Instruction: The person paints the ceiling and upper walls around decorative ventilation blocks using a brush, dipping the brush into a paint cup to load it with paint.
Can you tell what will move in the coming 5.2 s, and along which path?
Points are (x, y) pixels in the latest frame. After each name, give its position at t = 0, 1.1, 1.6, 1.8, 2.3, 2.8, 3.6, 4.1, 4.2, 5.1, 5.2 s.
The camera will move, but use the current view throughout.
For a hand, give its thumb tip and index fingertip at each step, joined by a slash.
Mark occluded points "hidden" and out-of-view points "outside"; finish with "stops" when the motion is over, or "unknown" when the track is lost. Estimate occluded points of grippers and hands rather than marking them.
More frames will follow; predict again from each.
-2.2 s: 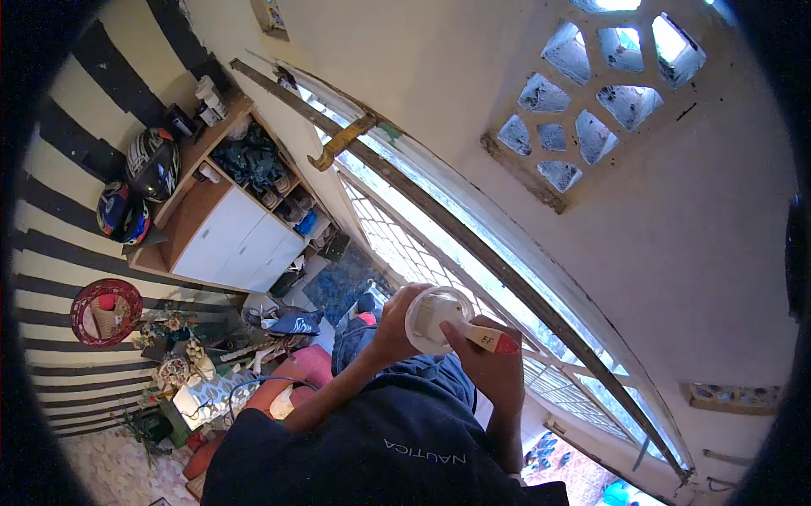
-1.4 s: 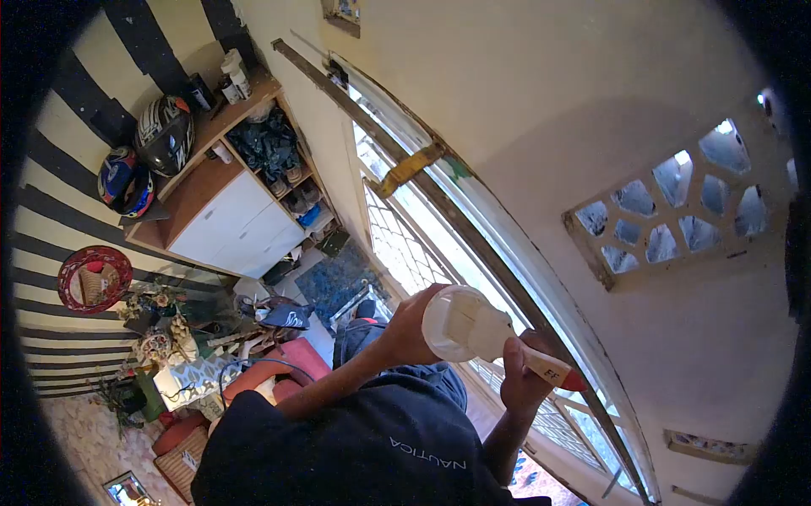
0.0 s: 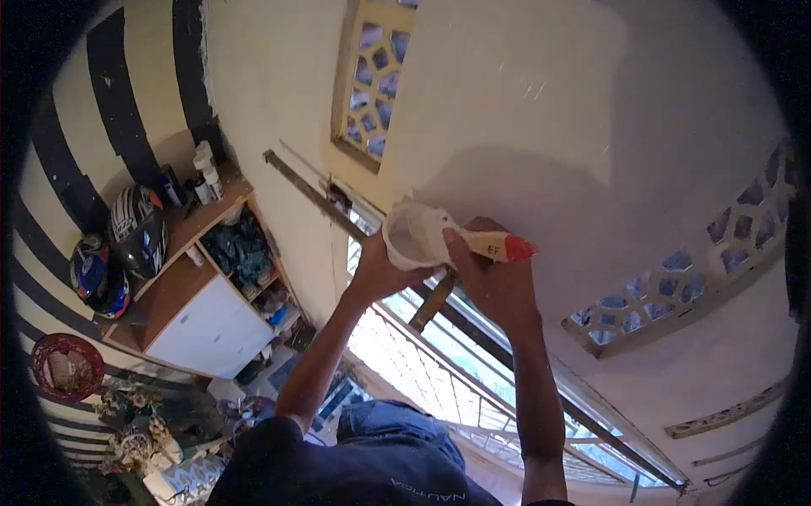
white plastic paint cup: (416, 237) (403, 237) (375, 221) stops
paintbrush with red-tipped handle: (471, 242) (487, 162) (440, 163) (439, 121) outside (444, 10) outside (374, 77) (397, 58) outside hidden
left hand: (439, 267)/(419, 216) (423, 266)/(410, 221) (395, 249)/(381, 207) (393, 244)/(378, 203) (390, 253)/(380, 211) stops
right hand: (450, 234)/(459, 246) (451, 164)/(474, 173) (403, 173)/(423, 171) (415, 128)/(438, 125) outside/(432, 5) (426, 26)/(458, 19) outside (368, 99)/(417, 91) (387, 80)/(435, 78) outside outside

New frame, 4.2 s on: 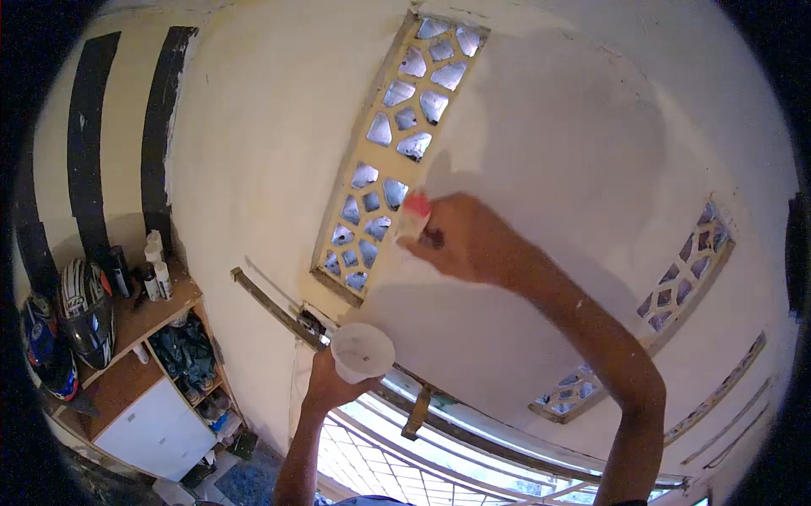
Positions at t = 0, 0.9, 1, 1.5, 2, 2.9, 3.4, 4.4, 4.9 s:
paintbrush with red-tipped handle: (411, 220) (478, 114) (521, 52) (427, 238) (462, 179) (461, 131) (468, 121) (580, 71) (445, 245)
right hand: (404, 242)/(439, 240) (461, 139)/(495, 145) (500, 71)/(524, 77) (446, 227)/(443, 219) (441, 202)/(465, 207) (452, 153)/(479, 162) (435, 139)/(454, 137) (550, 82)/(573, 93) (431, 246)/(451, 256)

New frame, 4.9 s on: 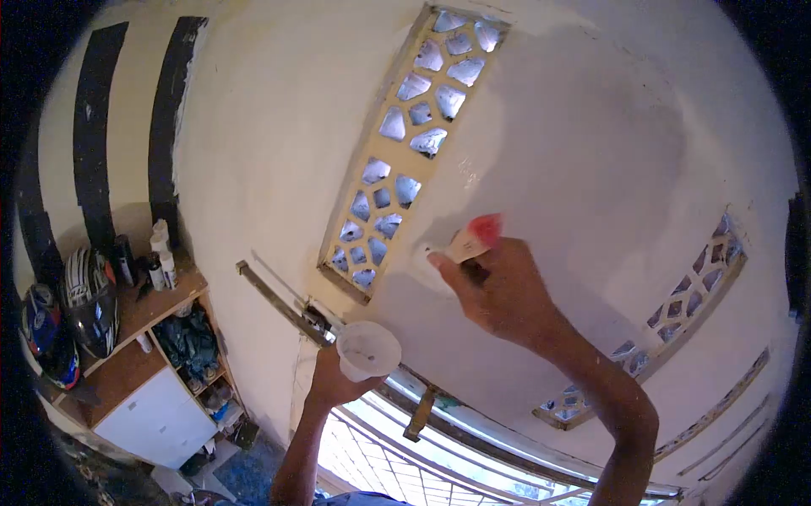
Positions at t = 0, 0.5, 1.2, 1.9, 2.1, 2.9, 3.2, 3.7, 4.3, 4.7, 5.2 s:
white plastic paint cup: (367, 352) (367, 349) (366, 350) (368, 349) (366, 349) (395, 490) (430, 492) (477, 491) (493, 503) stops
paintbrush with red-tipped handle: (459, 248) (582, 44) (530, 19) (562, 53) (594, 297) (499, 463) (493, 476) (532, 480) (532, 497) (525, 498) (523, 498)
left hand: (387, 375)/(371, 341) (387, 373)/(371, 341) (388, 377)/(372, 340) (386, 372)/(373, 344) (387, 371)/(371, 341) (422, 498)/(395, 471) outside/(424, 476) (493, 503)/(473, 472) outside/(491, 487) outside/(501, 491) outside/(497, 490)
right hand: (444, 249)/(465, 259) (579, 45)/(590, 38) (551, 21)/(567, 19) (585, 48)/(577, 34) (590, 278)/(599, 254) (506, 457)/(506, 466) (495, 475)/(492, 474) (541, 477)/(540, 479) (532, 495)/(530, 499) (518, 501)/(517, 500) (514, 502)/(519, 503)

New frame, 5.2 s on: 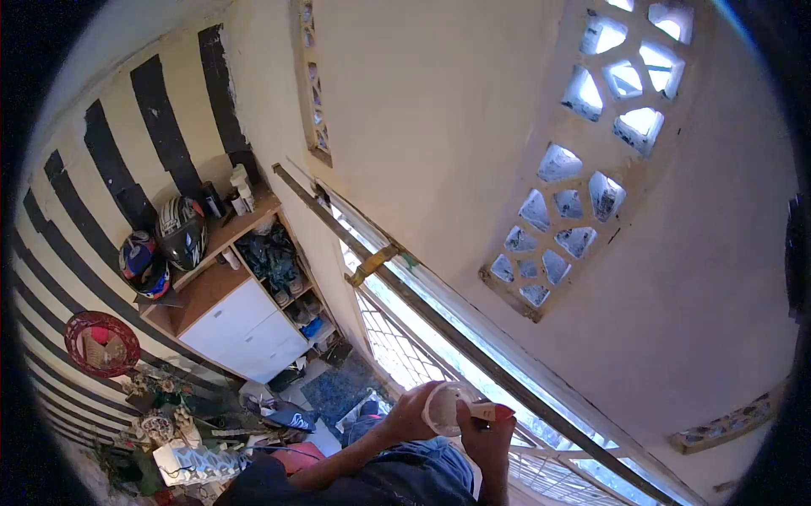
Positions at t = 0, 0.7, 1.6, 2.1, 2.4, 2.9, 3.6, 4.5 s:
white plastic paint cup: (449, 409) (445, 395) (418, 374) (407, 358) (406, 342) (413, 276) (379, 309) (374, 321)
paintbrush with red-tipped handle: (471, 410) (507, 401) (436, 372) (428, 360) (445, 345) (479, 224) (453, 229) (451, 217)
left hand: (453, 423)/(449, 387) (450, 418)/(445, 370) (421, 395)/(415, 345) (410, 382)/(408, 333) (404, 371)/(410, 318) (422, 309)/(422, 258) (381, 340)/(391, 296) (375, 351)/(384, 308)
right hand: (454, 408)/(466, 417) (499, 395)/(504, 396) (417, 366)/(429, 368) (404, 357)/(417, 354) (419, 340)/(429, 337) (454, 223)/(466, 222) (433, 229)/(448, 226) (439, 229)/(456, 215)

